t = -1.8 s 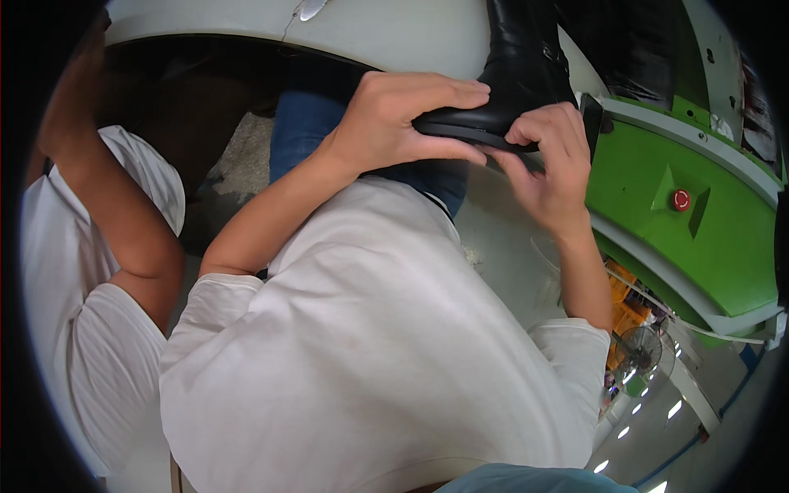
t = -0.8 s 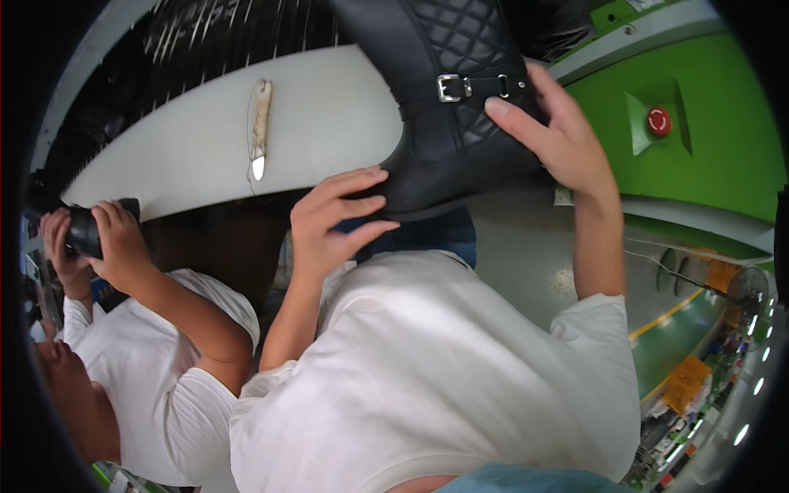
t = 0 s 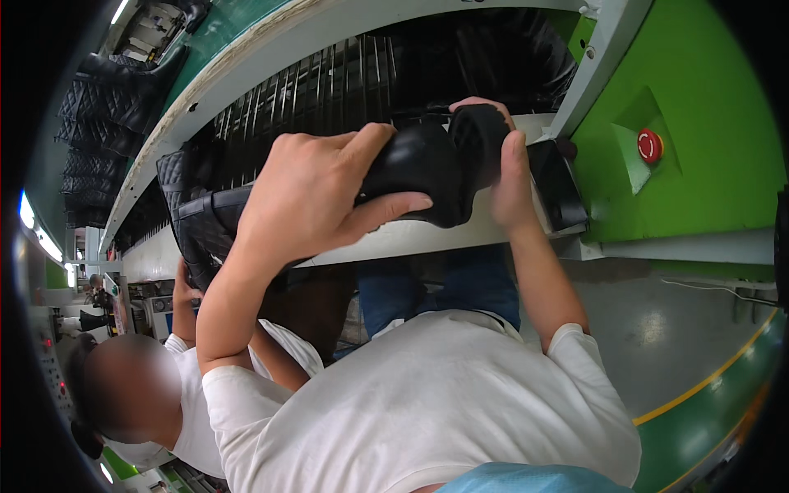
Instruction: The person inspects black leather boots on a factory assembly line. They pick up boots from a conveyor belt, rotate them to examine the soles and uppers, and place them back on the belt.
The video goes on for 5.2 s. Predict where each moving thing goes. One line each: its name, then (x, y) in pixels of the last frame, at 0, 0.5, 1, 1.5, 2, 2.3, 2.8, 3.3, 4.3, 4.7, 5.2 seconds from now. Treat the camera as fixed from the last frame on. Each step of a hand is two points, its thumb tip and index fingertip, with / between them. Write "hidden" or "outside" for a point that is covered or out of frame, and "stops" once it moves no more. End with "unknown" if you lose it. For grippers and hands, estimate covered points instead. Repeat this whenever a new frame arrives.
black quilted leather boot: (388, 173) (399, 157) (414, 159) (361, 180) (407, 199) (414, 204) (431, 200) (412, 193) (424, 223) (421, 229) (423, 217)
left hand: (416, 205)/(383, 134) (428, 194)/(399, 124) (434, 202)/(408, 124) (348, 208)/(378, 149) (381, 247)/(399, 219) (427, 259)/(404, 218) (437, 253)/(414, 198) (489, 240)/(480, 188) (403, 293)/(369, 262) (420, 289)/(398, 250) (423, 291)/(406, 266)
right hand: (514, 125)/(461, 112) (500, 116)/(451, 116) (487, 124)/(458, 105) (428, 236)/(422, 140) (474, 236)/(468, 206) (463, 240)/(463, 230) (498, 228)/(482, 201) (505, 226)/(492, 184) (463, 280)/(449, 257) (436, 282)/(423, 270) (440, 274)/(429, 260)

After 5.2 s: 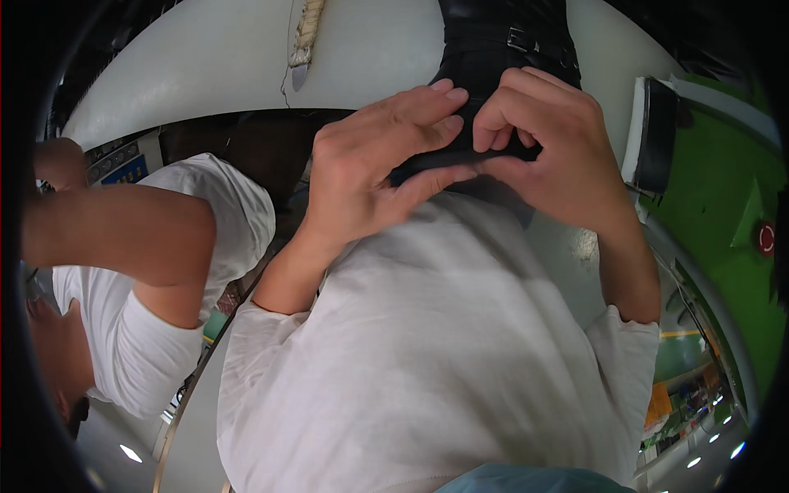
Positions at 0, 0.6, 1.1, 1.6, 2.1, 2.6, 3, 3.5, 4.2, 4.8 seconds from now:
black quilted leather boot: (499, 62) (526, 87) (533, 80) (625, 88) hidden hidden hidden hidden (650, 31) hidden
left hand: (458, 174)/(446, 129) (494, 154)/(493, 104) (490, 163)/(481, 117) (490, 226)/(496, 186) unknown
right hand: (489, 155)/(493, 136) (524, 172)/(542, 146) (507, 167)/(574, 40) (564, 159)/(592, 97) (497, 139)/(595, 68) unknown

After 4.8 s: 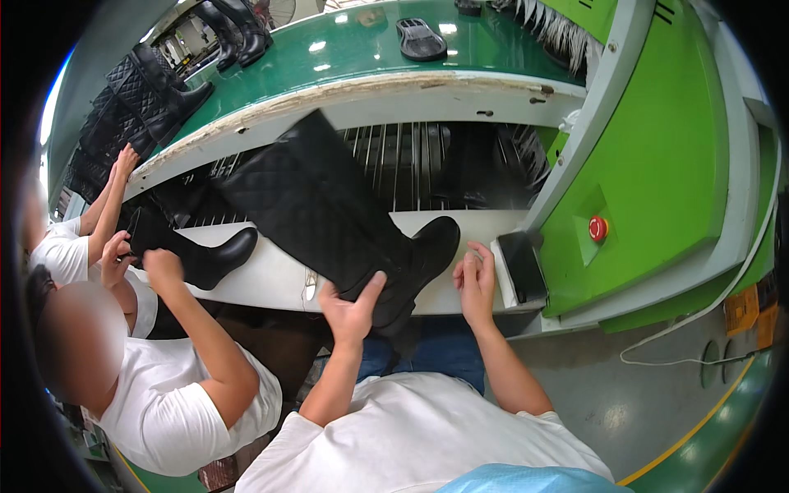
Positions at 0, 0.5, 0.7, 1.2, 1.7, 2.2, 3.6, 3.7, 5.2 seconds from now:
black quilted leather boot: (339, 222) (228, 17) (232, 33) (228, 54) stops
black quilted leather boot: (481, 170) (481, 170) (481, 170) (481, 170) (481, 170) (444, 180) (427, 304) (426, 305) (494, 300)
left hand: (379, 274)/(367, 265) outside (245, 46)/(216, 35) (415, 111)/(406, 92) (440, 224)/(437, 197) (416, 162)/(423, 147) (424, 253)/(440, 236) (423, 254)/(439, 236) (557, 65)/(515, 58)
right hand: (467, 255)/(466, 243) (447, 268)/(448, 259) (443, 271)/(443, 266) (442, 209)/(445, 207) (451, 120)/(460, 102) (431, 132)/(436, 114) (448, 258)/(449, 251) (451, 255)/(454, 241) (474, 209)/(449, 219)

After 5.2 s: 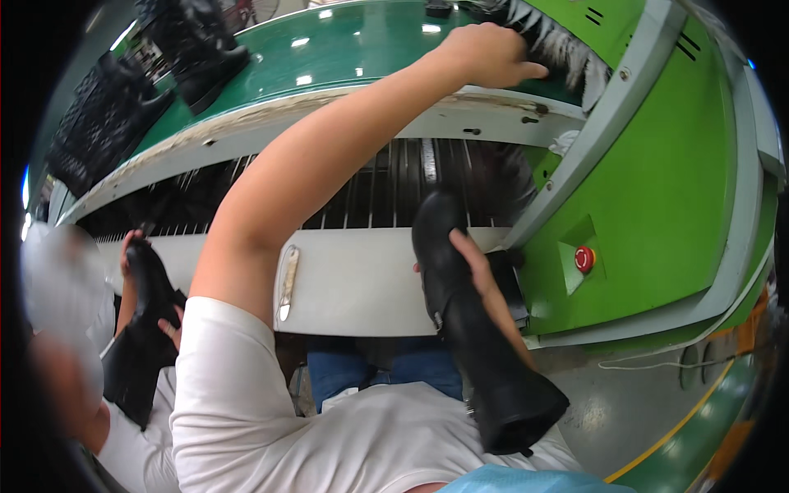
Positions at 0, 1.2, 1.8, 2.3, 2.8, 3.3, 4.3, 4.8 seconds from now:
black quilted leather boot: (475, 327) (449, 352) (391, 347) (390, 347) (390, 350) (391, 351) (378, 379) (387, 377)
black rubber sole: hidden (376, 257) (370, 227) (371, 233) (370, 236) (372, 237) (342, 274) (318, 288)
left hand: (555, 84)/(508, 72) (375, 188)/(391, 186) (397, 268)/(391, 210) (399, 273)/(392, 218) (397, 276)/(390, 220) (397, 277)/(390, 224) (372, 333)/(355, 260) (326, 332)/(311, 267)
right hand: (456, 232)/(428, 241) (492, 301)/(430, 287) (434, 314)/(392, 298) (429, 321)/(390, 305) (427, 323)/(389, 307) (427, 324)/(388, 309) (394, 365)/(386, 307) (421, 339)/(432, 303)

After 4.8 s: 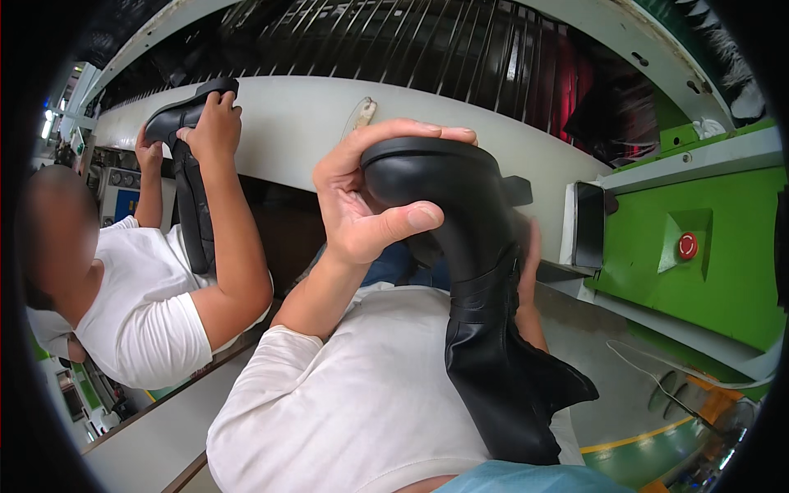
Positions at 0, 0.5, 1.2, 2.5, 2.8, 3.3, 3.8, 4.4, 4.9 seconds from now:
black quilted leather boot: (483, 296) (496, 298) (507, 301) (505, 290) (538, 294) (483, 193) (473, 193) (476, 191) (479, 178)
black rubber sole: (438, 149) (477, 202) (491, 206) (486, 191) (484, 199) (461, 271) (456, 249) (460, 251) (464, 249)
left hand: (435, 217)/(429, 119) (426, 238)/(437, 195) (426, 205)/(445, 198) (440, 239)/(453, 187) (431, 264)/(436, 184) (411, 284)/(412, 232) (439, 262)/(435, 215) (456, 267)/(455, 220) (455, 261)/(446, 227)
right hand: (495, 247)/(521, 212) (531, 249)/(533, 235) (548, 240)/(562, 213) (538, 239)/(528, 215) (542, 243)/(533, 209) (529, 189)/(522, 210) (471, 259)/(480, 230) (478, 257)/(474, 242) (469, 257)/(461, 208)

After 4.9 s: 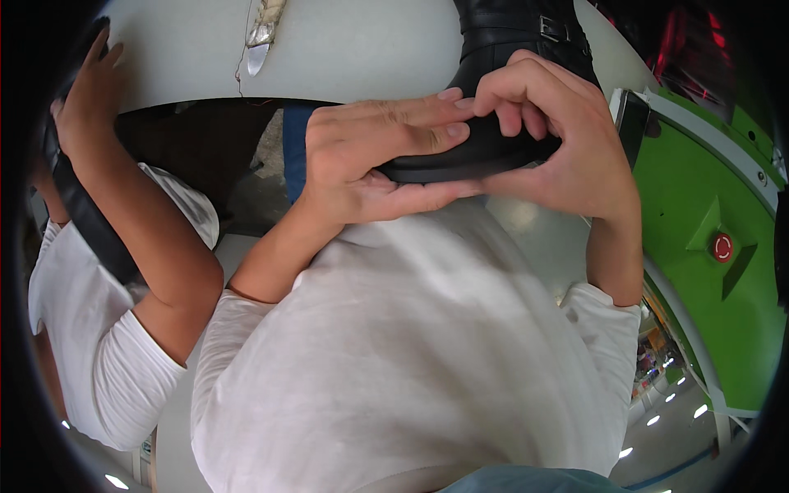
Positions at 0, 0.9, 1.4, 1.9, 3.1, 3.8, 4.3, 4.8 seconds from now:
black quilted leather boot: (518, 55) (717, 221) (633, 23) outside (667, 51) (501, 61) (499, 61) (510, 49)
black rubber sole: (481, 169) (620, 143) (694, 137) (676, 93) (618, 201) (494, 134) (495, 139) (497, 145)
right hand: (484, 174)/(484, 105) (661, 216)/(727, 128) (746, 138)/(703, 49) (715, 67)/(685, 6) (507, 193)/(635, 62) (537, 154)/(581, 135) (540, 139)/(583, 95) (576, 144)/(598, 117)

